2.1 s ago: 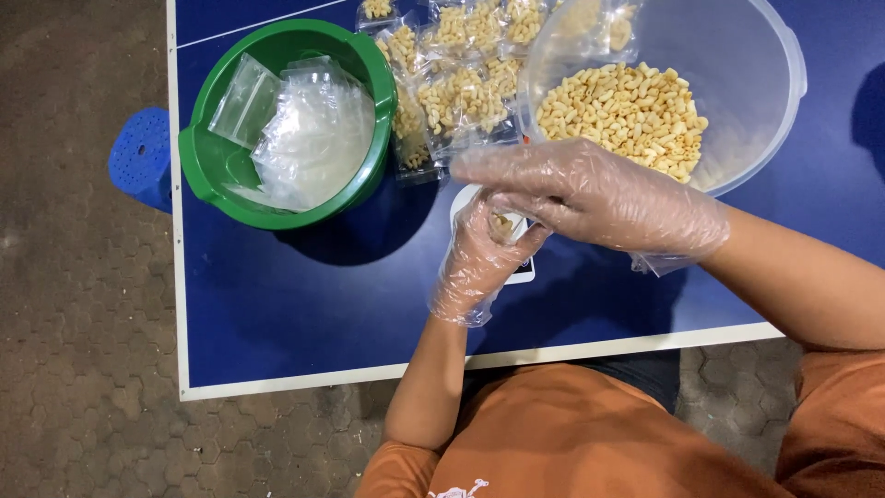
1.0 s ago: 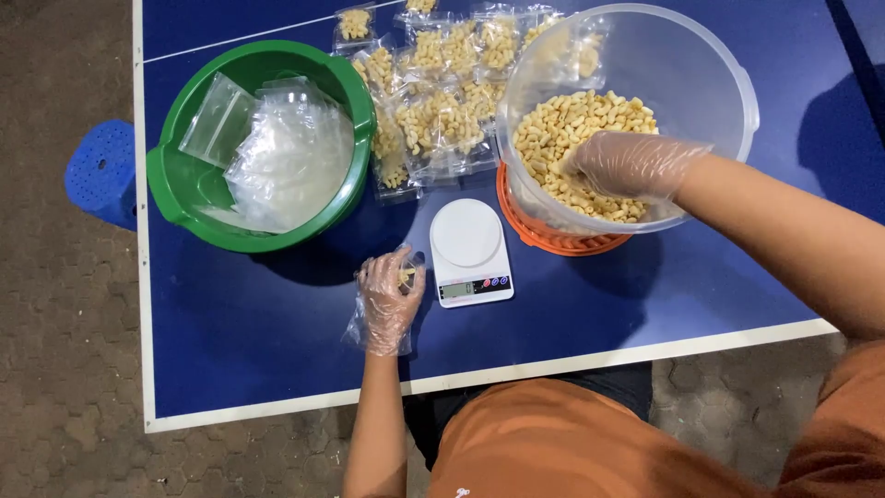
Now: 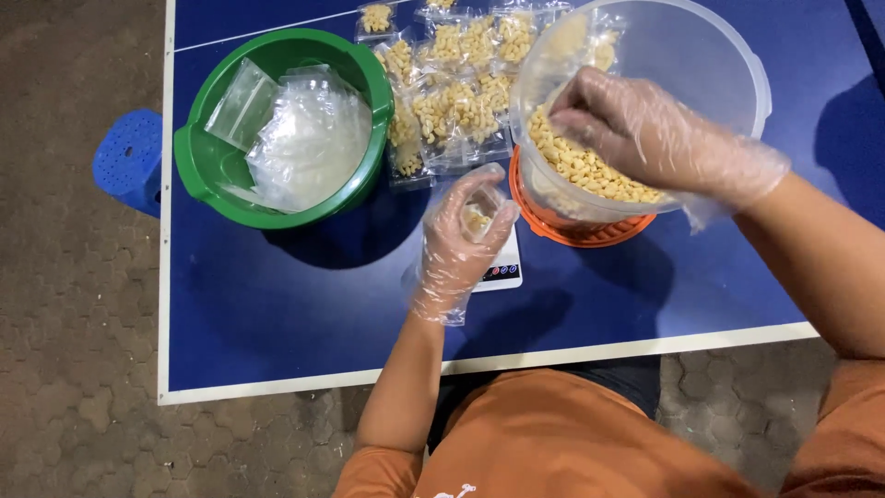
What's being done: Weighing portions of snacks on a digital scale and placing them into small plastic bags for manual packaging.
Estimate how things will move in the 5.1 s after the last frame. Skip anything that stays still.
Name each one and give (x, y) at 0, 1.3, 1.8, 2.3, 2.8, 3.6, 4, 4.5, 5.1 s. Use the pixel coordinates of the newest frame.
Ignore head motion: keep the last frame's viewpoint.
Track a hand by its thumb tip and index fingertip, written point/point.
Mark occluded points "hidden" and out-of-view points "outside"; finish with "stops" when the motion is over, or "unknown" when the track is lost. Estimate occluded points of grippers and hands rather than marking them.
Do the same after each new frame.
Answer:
small clear zip bag: (477, 219) (499, 233) (498, 222) (496, 230) (493, 228) (401, 238) (408, 245) stops
left hand: (514, 208)/(501, 177) (539, 223)/(521, 192) (543, 220)/(519, 199) (536, 223)/(525, 217) (532, 224)/(512, 206) (415, 223)/(401, 207) (423, 229)/(414, 218) (423, 230)/(414, 218) (433, 232)/(416, 218)
right hand: (561, 126)/(566, 127) (508, 206)/(468, 163) (511, 190)/(475, 176) (492, 206)/(458, 178) (511, 197)/(456, 169) (484, 207)/(467, 200) (510, 193)/(507, 192) (505, 189)/(502, 195) (488, 226)/(485, 208)

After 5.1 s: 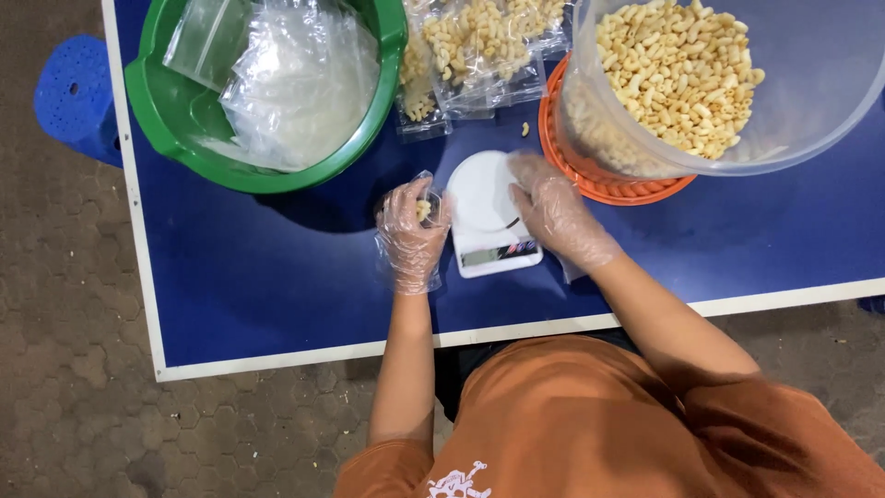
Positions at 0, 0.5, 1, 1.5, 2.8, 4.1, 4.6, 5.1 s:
small clear zip bag: (425, 209) (434, 222) (442, 230) (472, 201) (491, 224) (561, 190) stops
white digital kitchen scale: (492, 214) (520, 190) stops
left hand: (449, 193)/(430, 178) (458, 209)/(438, 193) (465, 220)/(439, 205) (493, 188)/(471, 179) (524, 219)/(502, 193) (619, 183)/(580, 134) (627, 185)/(597, 147) (617, 199)/(597, 144)
right hand: (512, 186)/(508, 163) (518, 159)/(511, 145) (534, 213)/(527, 208) (535, 207)/(529, 203) (756, 42)/(676, 101) (629, 181)/(580, 156) (591, 186)/(567, 158) (619, 176)/(580, 150)

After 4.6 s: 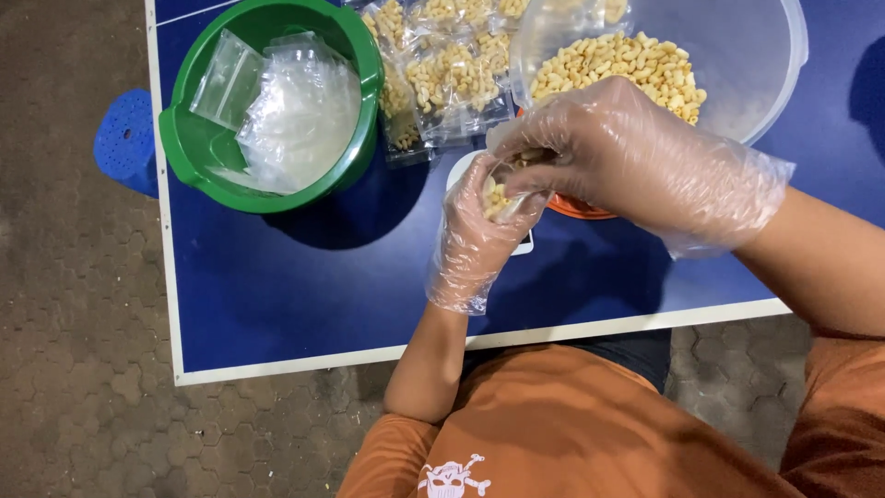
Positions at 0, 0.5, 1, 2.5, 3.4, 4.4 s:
small clear zip bag: (498, 198) (498, 197) hidden (481, 191) (481, 191) (475, 236)
left hand: (546, 191)/(524, 161) (543, 204)/(527, 158) (524, 288)/(532, 263) (414, 198)/(422, 188) (432, 206)/(438, 206) (436, 243)/(446, 248)
right hand: (502, 190)/(483, 169) (519, 181)/(484, 161) (520, 283)/(493, 281) (544, 200)/(541, 184) (526, 208)/(524, 185) (502, 232)/(499, 228)

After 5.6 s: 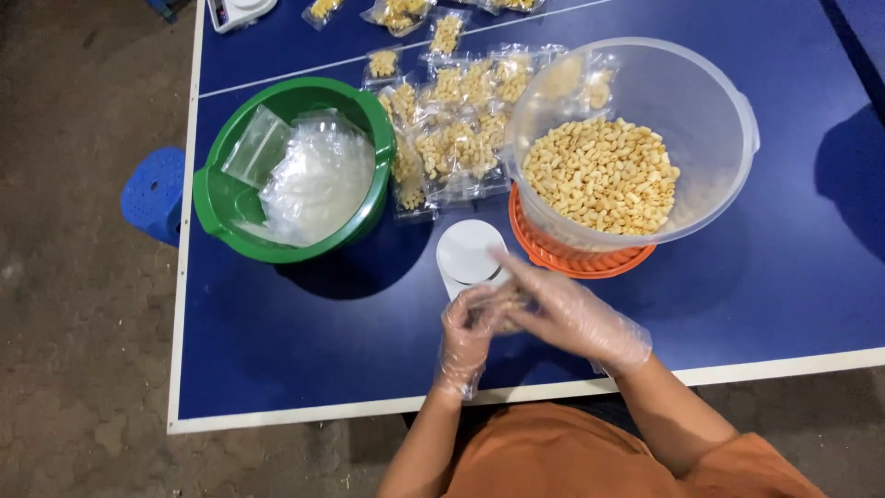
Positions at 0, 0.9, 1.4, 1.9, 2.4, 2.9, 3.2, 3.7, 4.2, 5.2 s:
small clear zip bag: (501, 313) (511, 306) (464, 274) (428, 142) (420, 130) stops
small clear zip bag: hidden hidden hidden hidden hidden hidden (322, 175) (420, 203) (502, 329) (479, 333)
left hand: (501, 302)/(493, 296) (506, 286)/(505, 281) (429, 260)/(436, 262) (438, 176)/(447, 166) (434, 179)/(440, 163) (365, 172)/(296, 155) (338, 163)/(337, 168) (396, 219)/(397, 189) (483, 328)/(507, 294) (509, 331)/(504, 301)
right hand: (501, 319)/(488, 254) (500, 288)/(503, 245) (520, 285)/(516, 255) (523, 281)/(522, 269) (527, 282)/(524, 274) (527, 282)/(525, 276) (527, 282)/(524, 275) (532, 287)/(527, 271) (489, 341)/(484, 284) (487, 338)/(476, 313)

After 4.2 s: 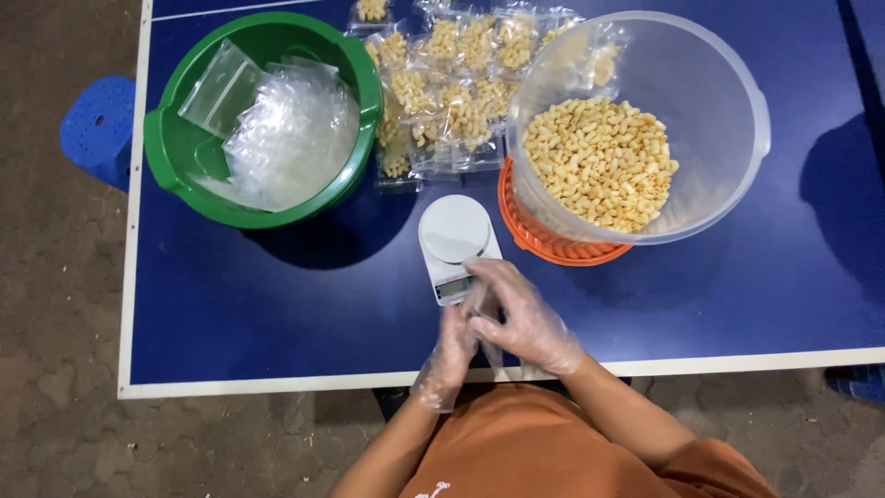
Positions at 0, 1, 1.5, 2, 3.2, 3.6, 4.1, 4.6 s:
small clear zip bag: (483, 315) (460, 320) (467, 330) (469, 330) (474, 323) (474, 328) (445, 320) (474, 284)
left hand: (463, 314)/(490, 278) (492, 321)/(489, 289) (490, 343)/(502, 320) (501, 340)/(496, 299) (509, 348)/(489, 313) (505, 363)/(497, 317) (489, 351)/(459, 268) (507, 306)/(484, 241)
right hand: (468, 327)/(468, 267) (468, 325)/(458, 299) (468, 325)/(465, 306) (462, 327)/(462, 315) (468, 346)/(464, 337) (478, 362)/(471, 356) (607, 191)/(586, 153) (640, 220)/(630, 233)

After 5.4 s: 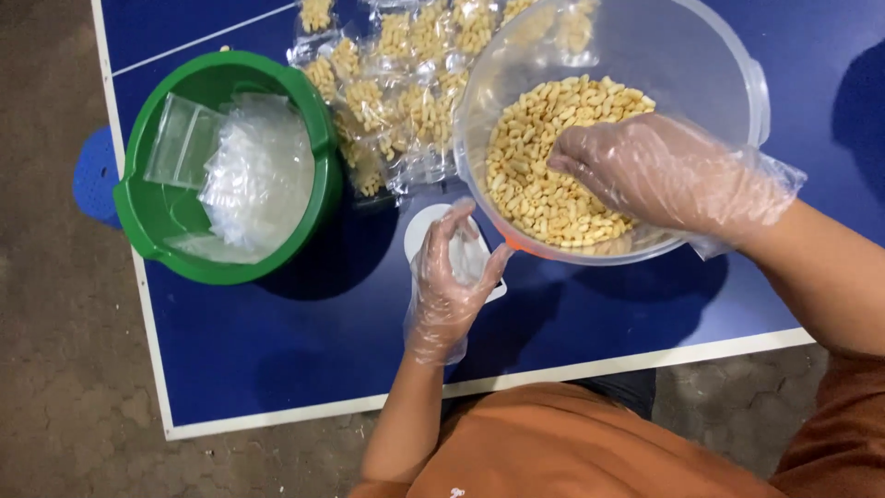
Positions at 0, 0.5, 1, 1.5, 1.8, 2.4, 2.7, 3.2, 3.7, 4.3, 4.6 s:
small clear zip bag: (467, 255) (475, 261) (472, 250) (462, 261) (460, 259) (464, 266) (464, 265) (461, 267) (406, 239) (386, 189) (392, 193)
translucent plastic tub of snacks: (611, 122) (611, 122) (611, 122) (611, 122) (611, 122) (611, 122) (611, 122) (611, 122) (622, 117) (643, 123) (636, 123)
left hand: (508, 251)/(469, 205) (513, 243)/(470, 200) (504, 237)/(479, 227) (500, 244)/(474, 218) (498, 246)/(470, 219) (506, 253)/(476, 209) (503, 257)/(476, 235) (495, 258)/(474, 224) (434, 225)/(405, 191) (426, 210)/(396, 134) (431, 197)/(407, 159)
right hand: (557, 166)/(576, 164) (466, 249)/(432, 233) (476, 206)/(444, 169) (459, 248)/(429, 212) (445, 276)/(429, 225) (442, 242)/(442, 235) (467, 240)/(452, 254) (453, 254)/(427, 228) (583, 231)/(560, 221) (601, 210)/(601, 225) (584, 203)/(589, 216)

